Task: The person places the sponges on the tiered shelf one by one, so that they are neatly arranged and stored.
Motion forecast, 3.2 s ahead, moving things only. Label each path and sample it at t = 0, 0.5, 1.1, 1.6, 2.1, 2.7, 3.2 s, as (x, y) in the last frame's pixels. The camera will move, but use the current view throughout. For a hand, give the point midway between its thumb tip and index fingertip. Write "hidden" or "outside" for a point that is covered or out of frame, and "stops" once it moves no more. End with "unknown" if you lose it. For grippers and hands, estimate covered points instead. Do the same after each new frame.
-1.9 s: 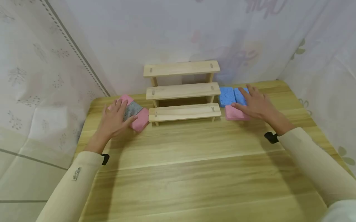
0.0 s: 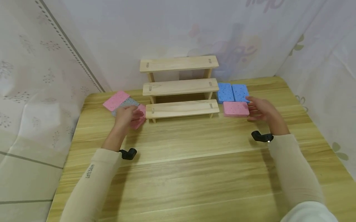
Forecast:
pink sponge: (236, 109) (236, 109) (234, 109) (237, 107) (238, 101) (232, 82) (220, 69)
left hand: (131, 106) (141, 109) stops
right hand: (244, 101) (242, 107) (242, 107) (244, 103) (245, 97) (239, 78) (226, 63)

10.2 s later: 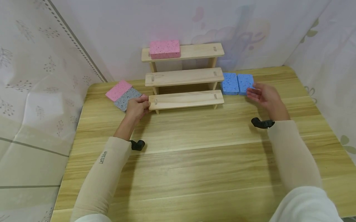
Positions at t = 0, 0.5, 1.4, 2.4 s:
blue sponge: (246, 84) (246, 84) (249, 77) (236, 49)
right hand: (249, 84) (248, 88) (251, 84) (244, 53)

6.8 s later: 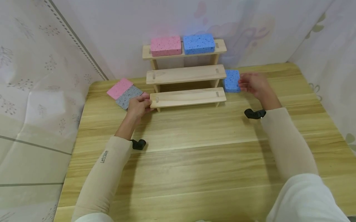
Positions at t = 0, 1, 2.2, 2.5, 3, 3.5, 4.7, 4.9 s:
blue sponge: (232, 81) (232, 81) (233, 79) (234, 79) (237, 81) (243, 73) (231, 68) (225, 67)
right hand: (237, 75) (234, 86) (238, 84) (240, 82) (245, 78) (253, 69) (238, 60) (232, 60)

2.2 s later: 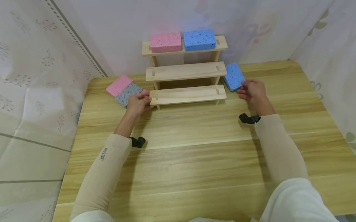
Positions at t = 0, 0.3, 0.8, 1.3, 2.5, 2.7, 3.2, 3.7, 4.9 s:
blue sponge: (234, 76) (235, 77) (237, 79) (244, 71) (231, 65) (225, 65) (217, 65) (208, 67) (203, 67)
right hand: (239, 81) (241, 80) (246, 76) (254, 67) (239, 57) (233, 57) (223, 56) (214, 58) (212, 55)

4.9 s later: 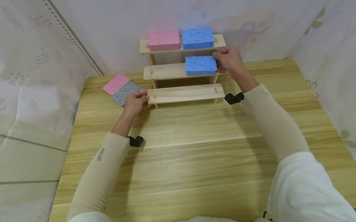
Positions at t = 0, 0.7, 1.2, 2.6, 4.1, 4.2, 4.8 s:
pink sponge: hidden (138, 101) (138, 101) (138, 101) (134, 102) (133, 101) (122, 87)
left hand: (143, 94) (127, 90) (119, 94) (125, 106) (118, 104) (114, 103) (102, 87)
right hand: (210, 54) (220, 53) (227, 62) (217, 88) stops

